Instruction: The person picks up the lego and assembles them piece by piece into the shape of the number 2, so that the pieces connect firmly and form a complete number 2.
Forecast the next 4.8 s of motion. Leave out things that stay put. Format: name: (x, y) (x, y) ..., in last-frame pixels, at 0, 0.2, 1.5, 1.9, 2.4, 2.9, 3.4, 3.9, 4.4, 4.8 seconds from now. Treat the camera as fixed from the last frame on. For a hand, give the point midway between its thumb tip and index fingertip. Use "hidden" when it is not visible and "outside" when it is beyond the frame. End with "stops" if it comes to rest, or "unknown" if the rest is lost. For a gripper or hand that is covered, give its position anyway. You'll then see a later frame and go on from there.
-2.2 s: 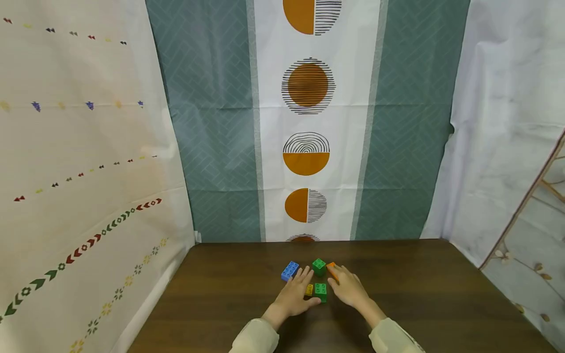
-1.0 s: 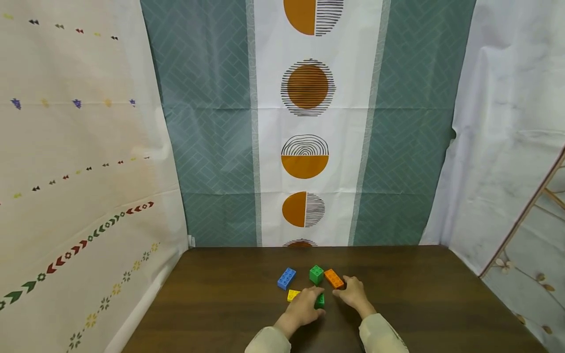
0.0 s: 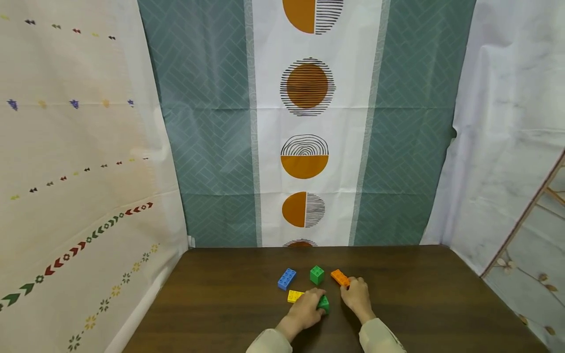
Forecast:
orange rectangular lego brick: (341, 278) (348, 277) (326, 297) (314, 319) (309, 328) (309, 332) stops
green square lego brick: (324, 304) (322, 299) (298, 289) (297, 299) (295, 310) (297, 314) (301, 319) (302, 321) stops
left hand: (323, 304) (322, 300) (299, 289) (299, 299) (299, 311) (302, 315) (305, 319) (306, 323) stops
right hand: (345, 284) (353, 282) (330, 302) (318, 322) (314, 331) stops

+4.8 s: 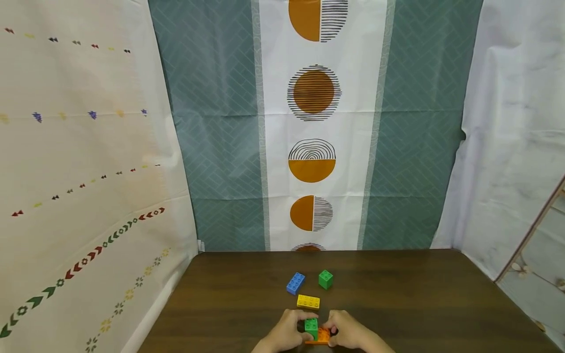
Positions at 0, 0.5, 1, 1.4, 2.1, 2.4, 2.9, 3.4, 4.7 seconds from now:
left hand: (314, 330) (314, 332) (314, 333) (315, 332) (313, 334) (311, 333) (298, 321) (288, 287) (292, 284)

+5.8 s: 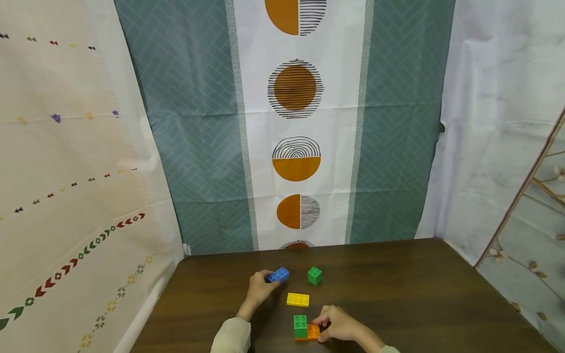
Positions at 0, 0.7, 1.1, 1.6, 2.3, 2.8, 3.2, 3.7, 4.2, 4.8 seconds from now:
blue rectangular lego brick: (278, 277) (294, 288) (306, 303) (308, 314) (306, 315) stops
left hand: (275, 280) (290, 292) (301, 306) (303, 315) (301, 316) (301, 318) stops

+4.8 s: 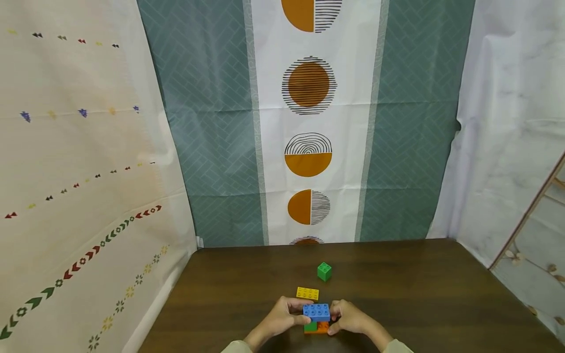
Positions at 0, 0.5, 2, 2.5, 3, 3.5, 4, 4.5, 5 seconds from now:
green square lego brick: (324, 271) (324, 271) (323, 270) (327, 272) (330, 281) (331, 288) (327, 294) (324, 299) (325, 301)
right hand: (324, 331) (323, 314) (323, 270) (327, 273) (330, 282) (330, 288) (323, 293) (320, 299) (320, 302)

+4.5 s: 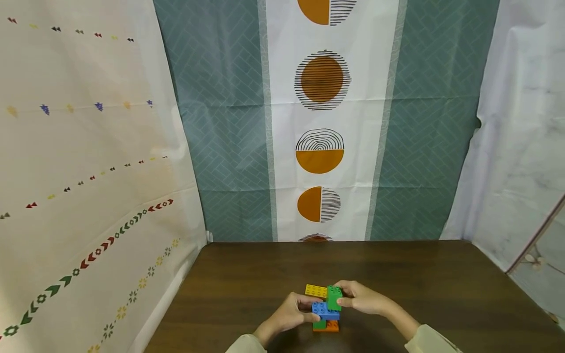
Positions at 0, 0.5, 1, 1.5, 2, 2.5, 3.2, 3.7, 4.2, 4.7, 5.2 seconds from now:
right hand: (330, 298) (330, 301) (328, 304) (328, 304) (328, 302) (330, 303) (336, 289) (329, 282) (320, 285) (317, 292) (325, 292)

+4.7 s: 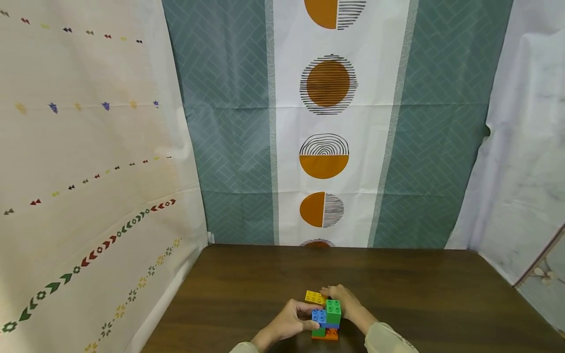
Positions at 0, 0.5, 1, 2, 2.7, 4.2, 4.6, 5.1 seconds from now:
yellow rectangular lego brick: (316, 297) (324, 295) (333, 288) (329, 296) (327, 302) stops
right hand: (318, 298) (326, 299) (335, 292) (330, 300) (329, 306) stops

